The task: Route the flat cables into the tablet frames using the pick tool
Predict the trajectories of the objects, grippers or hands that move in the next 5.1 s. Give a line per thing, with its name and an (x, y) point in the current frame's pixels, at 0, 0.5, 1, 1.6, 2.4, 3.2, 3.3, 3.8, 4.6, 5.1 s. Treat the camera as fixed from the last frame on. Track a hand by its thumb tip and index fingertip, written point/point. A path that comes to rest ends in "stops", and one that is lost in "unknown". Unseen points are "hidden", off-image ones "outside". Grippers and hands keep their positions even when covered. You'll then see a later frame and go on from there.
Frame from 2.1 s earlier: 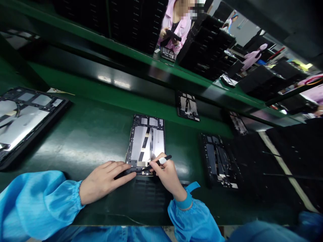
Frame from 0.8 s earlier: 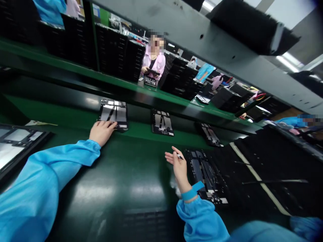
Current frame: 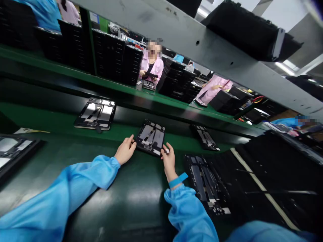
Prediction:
open tablet frame with flat cables: (151, 138) (130, 184) (131, 179) stops
black pick tool with white band: (167, 150) (161, 211) (126, 226) (121, 228) (141, 229) (145, 229) (137, 234) (139, 233) outside (131, 192)
left hand: (137, 143)/(136, 138) (101, 224)/(110, 201) (110, 220)/(111, 223) (90, 232)/(109, 218) (95, 230)/(113, 219) (91, 232)/(111, 221) (92, 234)/(111, 223) (90, 241)/(107, 234) outside (98, 231)/(107, 223)
right hand: (162, 150)/(166, 143) (151, 220)/(151, 196) (119, 220)/(112, 212) (126, 223)/(108, 213) (129, 223)/(120, 213) (133, 223)/(129, 222) (126, 229)/(121, 227) (122, 236)/(121, 232) outside (115, 199)/(125, 196)

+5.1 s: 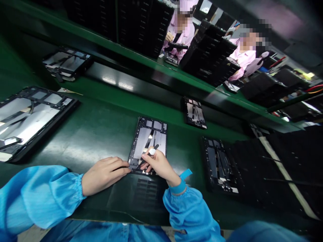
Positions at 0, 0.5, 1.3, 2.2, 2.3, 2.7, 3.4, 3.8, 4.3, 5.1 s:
open tablet frame with flat cables: (149, 144) (149, 144) (149, 144) (149, 144) (149, 144) (149, 144) (118, 76) (111, 74) stops
open tablet frame with flat cables: (194, 113) (194, 113) (194, 113) (194, 113) (194, 113) (194, 113) (194, 113) (167, 97) (154, 144) (153, 144)
black pick tool with white band: (150, 153) (150, 154) (159, 160) (159, 160) (158, 160) (175, 158) (183, 148) (176, 117) (175, 170) (150, 172)
left hand: (126, 172)/(131, 170) (125, 172)/(131, 170) (120, 172)/(133, 170) (121, 171)/(136, 169) (125, 172)/(139, 169) (124, 170)/(136, 169) (126, 99)/(128, 93) (153, 114)/(153, 108) (133, 165)/(137, 144) (138, 164)/(137, 165)
right hand: (138, 155)/(144, 156) (138, 156)/(144, 157) (149, 159)/(152, 162) (149, 160)/(151, 164) (149, 160)/(151, 164) (168, 152)/(167, 157) (178, 139)/(173, 137) (176, 113)/(175, 113) (163, 171)/(168, 155) (141, 165)/(138, 162)

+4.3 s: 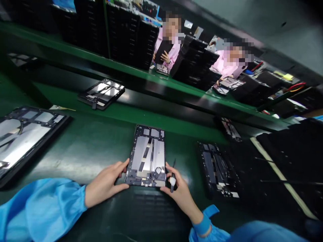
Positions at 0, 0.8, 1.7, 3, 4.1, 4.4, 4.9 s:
black pick tool with white band: (173, 179) (146, 186) (142, 190) (157, 191) (151, 197) (160, 190) (155, 188)
left hand: (129, 178)/(132, 156) (133, 178)/(133, 179) (127, 185)/(130, 184) (121, 185)/(133, 182) (118, 185)/(131, 183) (121, 204)/(135, 202) (123, 210)/(132, 204)
right hand: (160, 182)/(165, 164) (137, 178)/(133, 175) (137, 182)/(129, 179) (148, 185)/(144, 181) (141, 192)/(137, 191) (147, 187)/(145, 185) (142, 189)/(144, 191)

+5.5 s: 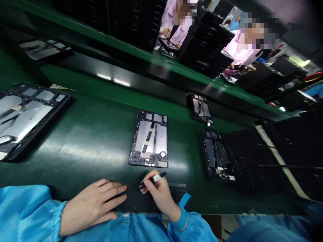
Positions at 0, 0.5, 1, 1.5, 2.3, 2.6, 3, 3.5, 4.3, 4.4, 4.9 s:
open tablet frame with flat cables: (150, 138) (150, 138) (150, 138) (150, 138) (150, 138) (150, 138) (150, 138) (150, 138) (139, 132) (136, 120) (113, 70)
black pick tool with white band: (155, 179) (151, 172) (165, 156) (153, 146) (152, 146) (164, 152) (163, 152) (162, 152) (162, 140) (161, 132) (176, 115)
left hand: (121, 210)/(129, 196) (126, 195)/(133, 189) (128, 184)/(135, 180) (127, 165)/(132, 163) (123, 164)/(135, 163) (122, 164)/(135, 163) (124, 164)/(135, 163) (123, 163)/(137, 161) (135, 160)/(138, 154) (134, 144)/(138, 139) (139, 103)/(143, 97)
right hand: (145, 176)/(145, 180) (139, 173)/(141, 176) (152, 155)/(155, 160) (140, 148)/(146, 150) (140, 149)/(145, 151) (154, 151)/(156, 155) (153, 153)/(155, 156) (152, 152)/(155, 156) (157, 135)/(155, 139) (155, 127)/(151, 128) (176, 113)/(178, 109)

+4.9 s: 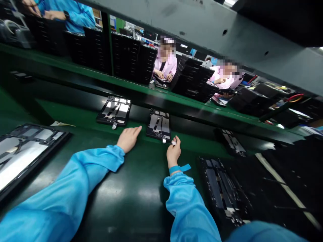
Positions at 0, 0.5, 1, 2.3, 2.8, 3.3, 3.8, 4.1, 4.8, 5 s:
open tablet frame with flat cables: (159, 124) (152, 152) (143, 185) (144, 175) stops
black pick tool with white band: (174, 143) (173, 170) (177, 225) (140, 214) (135, 222) (136, 222) (159, 227) (151, 231) (155, 231) (160, 226)
left hand: (136, 133)/(140, 126) (135, 161)/(135, 150) (121, 206)/(127, 191) (128, 212)/(131, 214) (122, 220)/(124, 220) (108, 221)/(125, 217) stops
right hand: (173, 141)/(175, 136) (164, 172)/(170, 156) (162, 218)/(162, 202) (133, 215)/(130, 203) (136, 217)/(126, 207) (136, 217)/(126, 206) (150, 221)/(141, 207) (140, 224)/(137, 222) (143, 224)/(139, 220) (145, 220)/(142, 217)

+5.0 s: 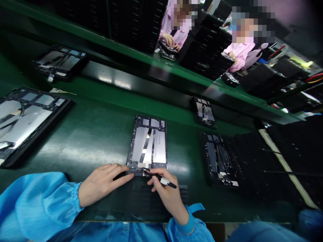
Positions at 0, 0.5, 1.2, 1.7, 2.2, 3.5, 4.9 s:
black pick tool with white band: (163, 180) (161, 169) (162, 164) (163, 174) (152, 186) (165, 167) (150, 155)
left hand: (119, 176)/(133, 173) (121, 175)/(134, 173) (121, 175)/(135, 172) (118, 176)/(133, 173) (117, 177)/(131, 174) (121, 190)/(132, 190) (121, 178)/(131, 175)
right hand: (151, 176)/(148, 174) (150, 169)/(150, 169) (149, 163)/(152, 167) (149, 172)/(149, 173) (142, 181)/(138, 181) (151, 167)/(154, 172) (136, 159)/(143, 160)

